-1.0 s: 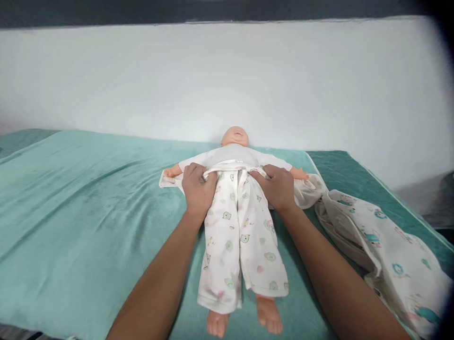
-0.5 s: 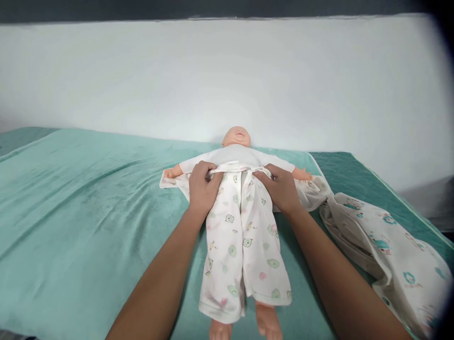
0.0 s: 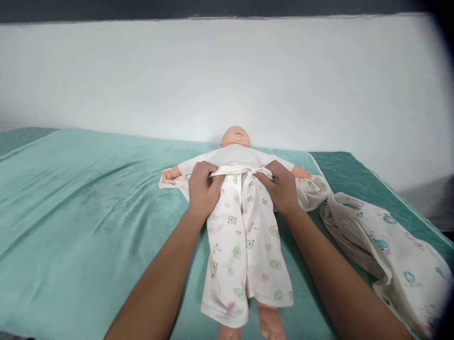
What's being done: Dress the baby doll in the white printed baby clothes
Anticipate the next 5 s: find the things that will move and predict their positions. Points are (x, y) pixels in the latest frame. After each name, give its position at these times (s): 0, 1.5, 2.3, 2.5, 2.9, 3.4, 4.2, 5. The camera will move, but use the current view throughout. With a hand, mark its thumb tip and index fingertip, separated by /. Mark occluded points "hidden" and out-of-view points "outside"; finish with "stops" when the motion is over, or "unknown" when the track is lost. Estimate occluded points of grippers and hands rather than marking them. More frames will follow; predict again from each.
left hand: (220, 172)/(218, 178) (218, 186)/(216, 188) (224, 176)/(220, 181) (225, 171)/(222, 172) (224, 184)/(218, 188) (226, 197)/(216, 195) (219, 194)/(213, 192) (224, 200)/(214, 210)
right hand: (257, 172)/(265, 180) (263, 190)/(269, 186) (262, 182)/(258, 178) (263, 176)/(258, 173) (265, 183)/(268, 184) (268, 189)/(270, 193) (261, 222)/(264, 204) (263, 203)/(271, 209)

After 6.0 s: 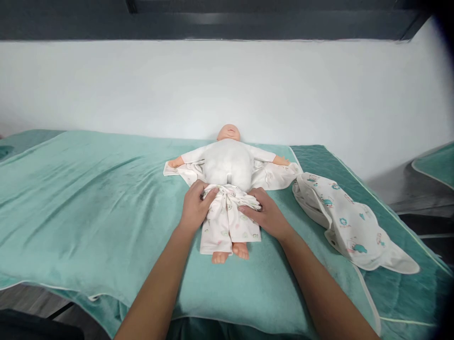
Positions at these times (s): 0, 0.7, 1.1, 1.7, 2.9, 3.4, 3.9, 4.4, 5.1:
white baby pants with green and pink print: (229, 219) (232, 223) (231, 220) (229, 239) (247, 263) (254, 232) (255, 238) hidden (187, 235)
left hand: (216, 188)/(211, 196) (219, 212)/(213, 213) (217, 214)/(212, 219) (223, 277)/(207, 265) unknown
right hand: (240, 207)/(246, 206) (245, 215)/(257, 223) (236, 263)/(249, 223) (242, 262)/(252, 244) unknown

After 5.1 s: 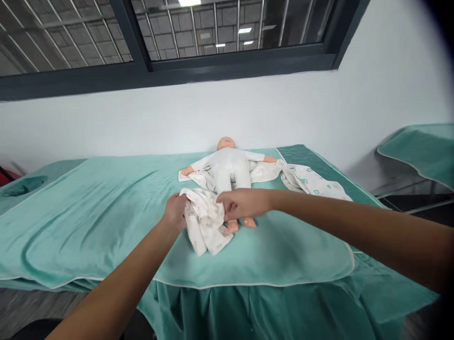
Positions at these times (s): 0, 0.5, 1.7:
baby doll: (229, 167) (229, 167) (154, 172)
left hand: (193, 198)/(190, 192) (223, 167)/(227, 174) (140, 175)/(149, 184)
right hand: (225, 218)/(217, 205) (230, 145)/(239, 141) (179, 151)/(186, 153)

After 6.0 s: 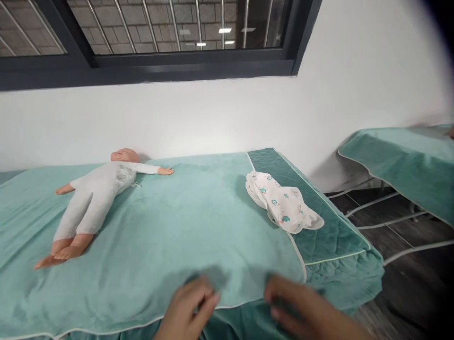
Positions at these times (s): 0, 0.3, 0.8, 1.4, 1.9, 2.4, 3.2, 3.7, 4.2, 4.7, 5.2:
white baby shirt with teal print: (282, 202) (272, 195) (242, 194) (206, 197) (190, 199) (179, 158) (148, 166) (118, 176) (168, 163) (192, 207) (203, 201)
white baby pants with teal print: hidden hidden hidden hidden (227, 202) (227, 203) (192, 194) (247, 201) (287, 205) (291, 214) (291, 214)
left hand: (218, 279)/(218, 287) (251, 193)/(249, 192) (230, 186)/(231, 182) (185, 195)/(194, 192) (164, 193)/(179, 181) (157, 133)/(181, 144) (149, 147)/(168, 131) (92, 138)/(117, 112) (161, 144)/(185, 138) (226, 192)/(235, 205) (198, 204)/(201, 202)
right hand: (276, 281)/(264, 267) (264, 193)/(270, 180) (242, 176)/(243, 177) (215, 171)/(215, 176) (229, 202)/(226, 196) (194, 204)/(187, 182) (174, 226)/(173, 202) unknown

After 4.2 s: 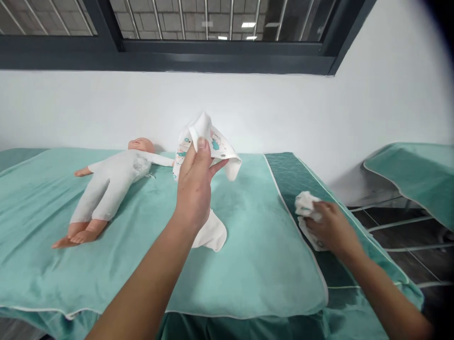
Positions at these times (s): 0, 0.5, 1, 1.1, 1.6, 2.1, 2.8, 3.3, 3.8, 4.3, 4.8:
white baby shirt with teal print: (211, 161) (218, 209) (228, 202) (232, 202) (229, 227) (206, 211) (212, 224) (214, 225) (215, 203) (216, 201) (213, 200)
white baby pants with teal print: (311, 217) (317, 225) stops
left hand: (202, 137)/(222, 133) (258, 199)/(265, 214) (217, 204)/(219, 203) (212, 195)/(213, 195) (180, 179)/(198, 171) (140, 177)/(152, 156) (165, 194)/(168, 188) (197, 199)/(192, 190) (206, 181)/(198, 170) (207, 179)/(199, 173) (206, 204)/(201, 194)
right hand: (312, 215)/(314, 202) (258, 208)/(258, 179) (269, 177)/(258, 176) (281, 179)/(270, 175) (247, 183)/(242, 182) (265, 185)/(250, 180) (253, 192)/(246, 184) (226, 202)/(233, 192) (226, 183)/(234, 172) (223, 178)/(234, 173) (216, 197)/(225, 186)

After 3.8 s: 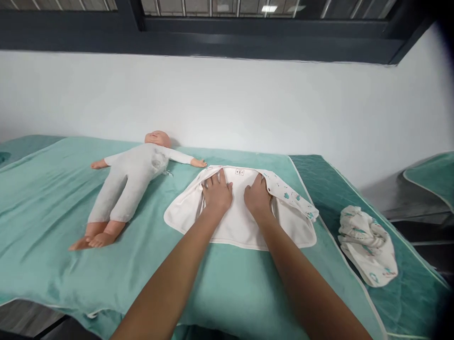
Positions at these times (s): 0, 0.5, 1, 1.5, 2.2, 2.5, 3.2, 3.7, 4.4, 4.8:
white baby shirt with teal print: (239, 208) (238, 204) (237, 204) (234, 207) (249, 204) (251, 205) (252, 205) (251, 205) (245, 205) (242, 206)
left hand: (230, 182)/(220, 169) (230, 179)/(220, 172) (232, 209)/(224, 196) (180, 212)/(181, 211) (184, 192)/(183, 190) (170, 188)/(179, 182) unknown
right hand: (252, 185)/(261, 173) (246, 180)/(258, 174) (241, 201)/(250, 189) (227, 236)/(233, 214) (219, 192)/(222, 178) (232, 189)/(228, 175) (235, 186)/(231, 178) (235, 182)/(232, 178) (210, 199)/(208, 185) (239, 200)/(239, 183)

